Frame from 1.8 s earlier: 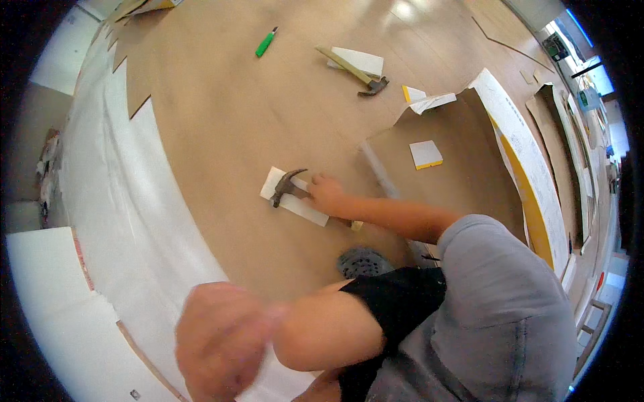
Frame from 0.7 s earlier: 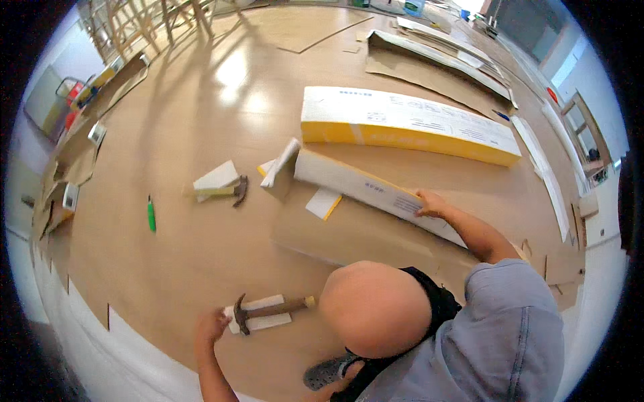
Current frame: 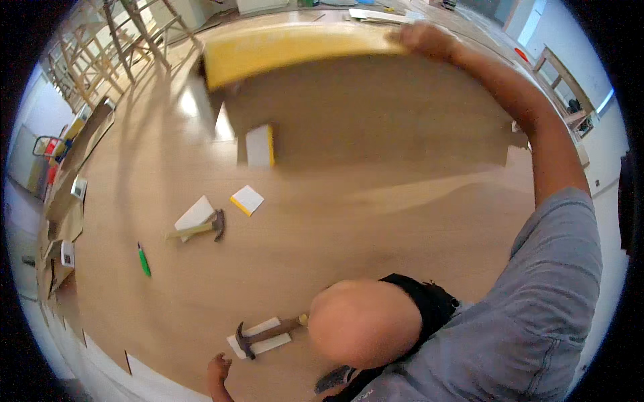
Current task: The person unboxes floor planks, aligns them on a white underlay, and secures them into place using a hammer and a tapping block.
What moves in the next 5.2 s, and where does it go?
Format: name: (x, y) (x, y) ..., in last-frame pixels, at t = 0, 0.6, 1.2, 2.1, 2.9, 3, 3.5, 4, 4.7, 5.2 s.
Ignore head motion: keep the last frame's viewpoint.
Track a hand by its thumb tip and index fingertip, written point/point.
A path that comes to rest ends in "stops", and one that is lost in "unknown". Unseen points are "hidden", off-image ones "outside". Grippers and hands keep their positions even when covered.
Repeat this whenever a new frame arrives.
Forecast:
empty torn cardboard box: (362, 106) (368, 63) stops
white and yellow box of planks: (360, 126) (360, 126) (360, 126) (451, 114) (472, 95) (469, 94) (458, 96) (439, 94) (406, 128) (400, 159)
blue utility knife: (470, 87) (470, 87) (470, 87) (470, 87) (470, 87) (470, 87) (474, 89) (482, 96) (487, 119) (471, 128)
left hand: (230, 361)/(222, 355) (246, 396)/(239, 390) (247, 259)/(244, 247) (380, 115)/(371, 105) (446, 109)/(441, 113) (445, 109)/(441, 113) (449, 115)/(446, 116) (452, 113)/(448, 115) (366, 109)/(361, 114) (371, 138)/(366, 144)
right hand: (406, 42)/(388, 34) (359, 236)/(350, 226) (426, 251)/(435, 236) (446, 190)/(451, 183) (481, 193)/(482, 193) (494, 180)/(496, 181) (474, 99)/(472, 96) (481, 109)/(482, 110) (487, 131)/(491, 130) (473, 141)/(476, 140)

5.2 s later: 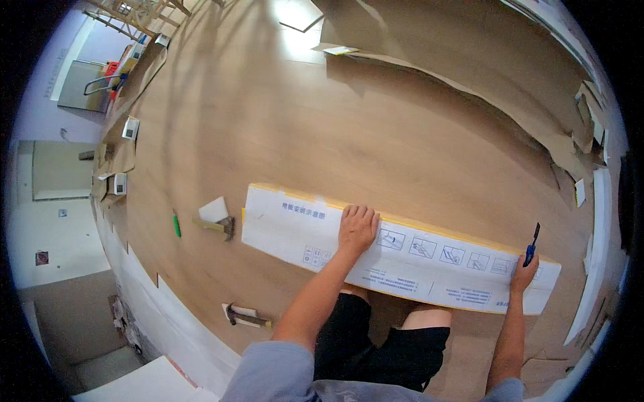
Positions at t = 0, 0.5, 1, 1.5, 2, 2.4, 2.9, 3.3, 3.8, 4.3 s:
white and yellow box of planks: (397, 253) (455, 265) (451, 266) (437, 266) (370, 241) (349, 240) stops
blue utility knife: (530, 249) (549, 265) (562, 280) (529, 353) (463, 286) (245, 242) (252, 223) (277, 127) (265, 217) (455, 270)
left hand: (381, 212)/(374, 213) (364, 220)/(360, 205) (369, 249)/(364, 231) (364, 250)/(363, 232) (383, 257)/(383, 240) (292, 279)/(280, 274) (295, 284)/(281, 277) (294, 281)/(280, 275) (287, 282)/(275, 276) (282, 270)/(274, 261)
right hand: (526, 255)/(533, 254) (538, 265)/(540, 267) (557, 283)/(557, 288) (526, 354)/(527, 360) (471, 293)/(478, 286) (263, 230)/(265, 226) (264, 205)/(264, 202) (287, 125)/(288, 119) (283, 217)/(292, 212) (470, 272)/(474, 268)

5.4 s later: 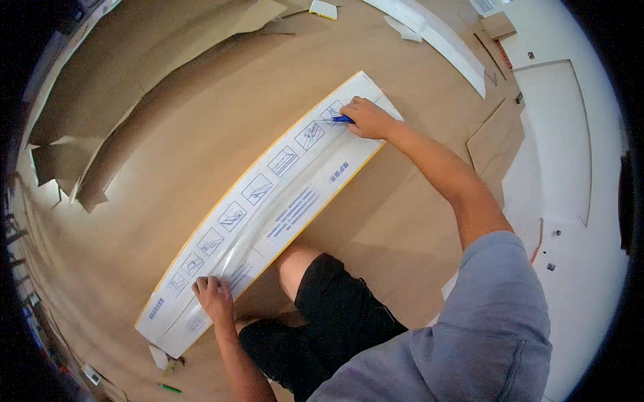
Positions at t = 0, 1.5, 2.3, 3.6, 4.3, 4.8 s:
white and yellow box of planks: (267, 206) (243, 220) (255, 222) (226, 228) (227, 242) (219, 234)
blue utility knife: (341, 120) (349, 202) (398, 231) (401, 253) stops
light wood floor plank: hidden (241, 221) (241, 221) (241, 221) (225, 274) (234, 251)
left hand: (225, 281)/(218, 283) (221, 323)/(217, 327) (237, 329)/(230, 328) (193, 336)/(182, 332) (164, 338)/(168, 341) (179, 348)/(176, 346)
right hand: (353, 125)/(347, 115) (358, 189)/(350, 180) (387, 226)/(390, 221) (216, 139)/(224, 139) (217, 154)/(229, 152) (208, 217)/(210, 204)

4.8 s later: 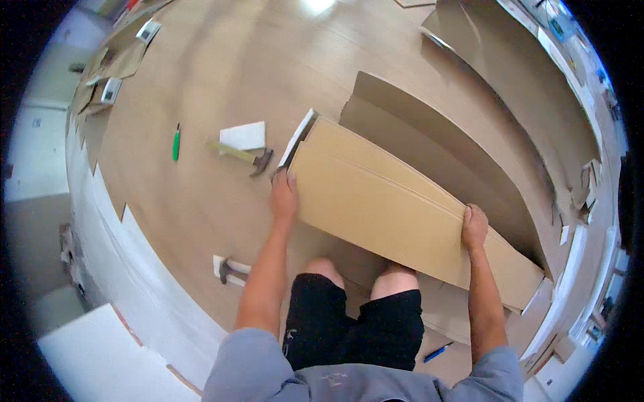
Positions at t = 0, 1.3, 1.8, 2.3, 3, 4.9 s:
light wood floor plank: (392, 216) (404, 252) (422, 251) (366, 238) (315, 179) (152, 258)
left hand: (291, 176)/(285, 170) (271, 236)/(281, 231) (272, 248)/(280, 243) (248, 300)/(251, 291) (285, 338)/(278, 335) (256, 333)/(250, 335)
right hand: (469, 208)/(471, 205) (435, 225)/(451, 216) (420, 302)/(433, 284) (449, 291)/(450, 283) (394, 350)/(405, 340) (112, 242)/(113, 240)

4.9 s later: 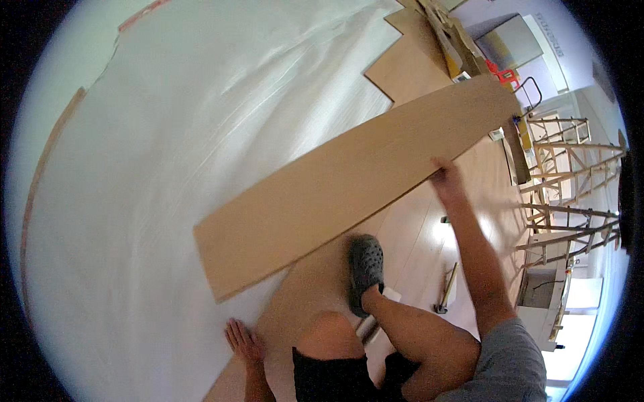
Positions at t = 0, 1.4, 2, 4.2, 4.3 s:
claw hammer with brown handle: (370, 330) hidden hidden (423, 147) (424, 144)
white rectangular tapping block: (378, 312) hidden hidden (426, 149) (429, 146)
light wood floor plank: (362, 176) (288, 194) (282, 201) (321, 155) (321, 155)
left hand: (255, 332)/(240, 321) (230, 356)/(218, 352) (216, 359)/(218, 355) (287, 242)/(283, 232) (302, 232)/(299, 221)
right hand: (442, 157)/(441, 157) (311, 213)/(303, 212) (396, 250)/(401, 255) (413, 151)/(422, 153) (414, 146)/(423, 148)

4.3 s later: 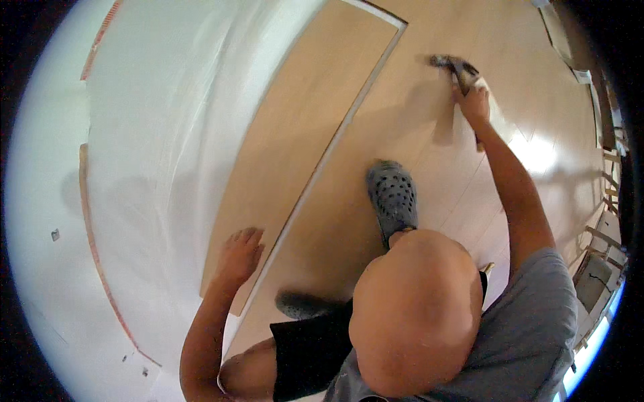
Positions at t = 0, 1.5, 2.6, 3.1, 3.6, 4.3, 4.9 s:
claw hammer with brown handle: (468, 90) (448, 62) (448, 62) hidden hidden hidden hidden
white rectangular tapping block: (475, 95) (490, 95) hidden hidden hidden hidden hidden
light wood floor plank: (292, 136) (314, 115) (266, 177) (278, 251) (279, 307) (252, 358) (252, 358)
left hand: (261, 245)/(260, 232) (265, 178)/(240, 163) (245, 161)/(239, 172) (254, 238)/(255, 243) (279, 305)/(271, 304) (426, 329)/(427, 330) (429, 337)/(431, 344)
right hand: (456, 89)/(472, 90) (427, 110)/(427, 94) outside (352, 37)/(352, 37) (330, 143)/(334, 141) (301, 232)/(300, 226) (314, 77)/(321, 81)

